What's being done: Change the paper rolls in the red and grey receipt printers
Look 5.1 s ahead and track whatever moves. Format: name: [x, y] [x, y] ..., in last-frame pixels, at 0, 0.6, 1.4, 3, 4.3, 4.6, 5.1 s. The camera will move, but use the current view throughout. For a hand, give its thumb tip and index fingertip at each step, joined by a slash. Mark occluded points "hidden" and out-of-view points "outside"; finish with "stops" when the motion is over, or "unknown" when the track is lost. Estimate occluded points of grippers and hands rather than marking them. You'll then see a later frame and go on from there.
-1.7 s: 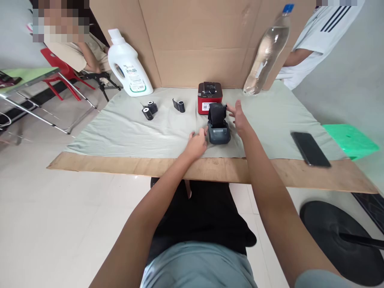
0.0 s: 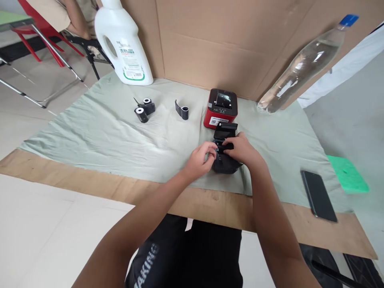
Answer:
black paper roll: [224, 147] [214, 151] [201, 122] [163, 113] [162, 116] stops
black paper roll: [149, 106] [149, 106] [149, 106] [149, 106] [210, 108] [229, 145] [226, 146]
left hand: [211, 154]/[216, 150] [206, 145]/[211, 142] [196, 123]/[199, 123] unknown
right hand: [225, 150]/[221, 144] [216, 155]/[215, 151] [199, 123]/[201, 115] [161, 115]/[159, 105] [220, 113]/[214, 113] [237, 142]/[235, 141] [228, 144]/[226, 144]

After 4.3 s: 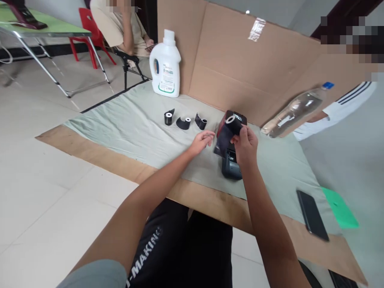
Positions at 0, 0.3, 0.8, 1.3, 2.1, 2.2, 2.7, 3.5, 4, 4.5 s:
grey receipt printer: [231, 165] [231, 165] [231, 165] [241, 166] [242, 168] [241, 169] [239, 168] [236, 169] [235, 168] [239, 164]
black paper roll: [234, 123] [240, 155] [235, 158] [237, 158] hidden hidden hidden hidden hidden hidden
left hand: [215, 137]/[215, 137] [217, 143]/[218, 143] [220, 151]/[221, 149] [233, 172]/[235, 171] [233, 170]/[240, 165] [233, 166]/[239, 162] [230, 156]/[232, 154] [230, 159]/[231, 149] [230, 160]/[230, 148] [230, 155]/[230, 143]
right hand: [242, 127]/[234, 128] [248, 153]/[244, 153] [238, 156]/[236, 156] [246, 151]/[244, 145] [241, 156]/[239, 153] [242, 157]/[240, 151] [242, 159]/[240, 150] [241, 160]/[241, 151] [238, 172]/[243, 160] [228, 171]/[249, 158]

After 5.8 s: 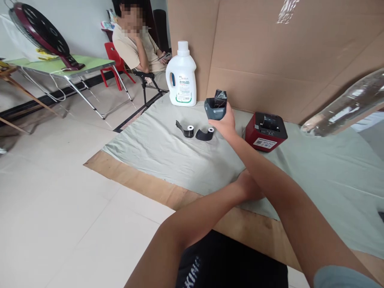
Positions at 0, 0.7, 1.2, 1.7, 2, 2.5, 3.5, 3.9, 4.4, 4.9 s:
grey receipt printer: [215, 107] [266, 128] [303, 144] [308, 146] stops
red receipt printer: [266, 132] [266, 132] [266, 132] [271, 138] [275, 167] [270, 170] stops

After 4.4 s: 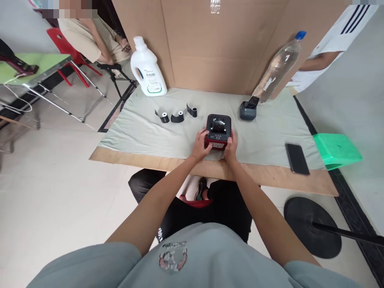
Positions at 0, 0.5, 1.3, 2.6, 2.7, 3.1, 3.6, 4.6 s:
black paper roll: hidden hidden hidden [220, 128] [220, 128] [220, 128] [216, 126] [168, 126]
left hand: [211, 143]/[208, 132] [212, 143]/[208, 132] [208, 140]/[210, 135] [215, 128]/[216, 120] [212, 122]/[215, 117] [221, 129]/[219, 132] [221, 129]/[221, 130] [173, 127]/[166, 125]

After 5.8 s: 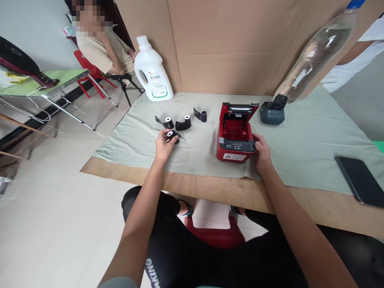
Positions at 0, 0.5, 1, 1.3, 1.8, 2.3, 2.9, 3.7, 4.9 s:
black paper roll: [172, 137] [176, 142] [174, 139] [173, 143] [177, 144] [181, 144] [179, 144] [184, 151] [189, 146]
left hand: [177, 136]/[171, 133] [184, 142]/[176, 142] [179, 141]/[175, 133] [179, 146]/[176, 133] [184, 151]/[184, 135] [185, 153]/[184, 139] [182, 150]/[179, 139] [187, 159]/[190, 144] [192, 151]/[189, 136]

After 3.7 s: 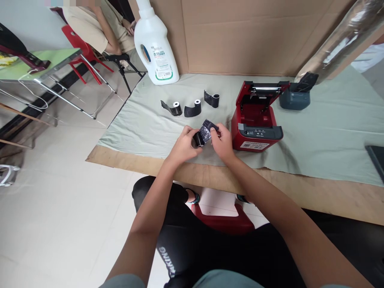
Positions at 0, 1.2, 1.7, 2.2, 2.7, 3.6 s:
black paper roll: [198, 139] [202, 133] [202, 134] [199, 131] [205, 125] [200, 128]
left hand: [199, 149]/[203, 131] [205, 139]/[202, 123] [204, 141]/[199, 118] [206, 133]/[201, 132] [205, 131]/[203, 125] [205, 133]/[205, 124]
right hand: [210, 127]/[215, 134] [215, 124]/[217, 129] [207, 131]/[208, 134] [205, 131]/[203, 127] [204, 131]/[209, 126] [203, 135]/[203, 131]

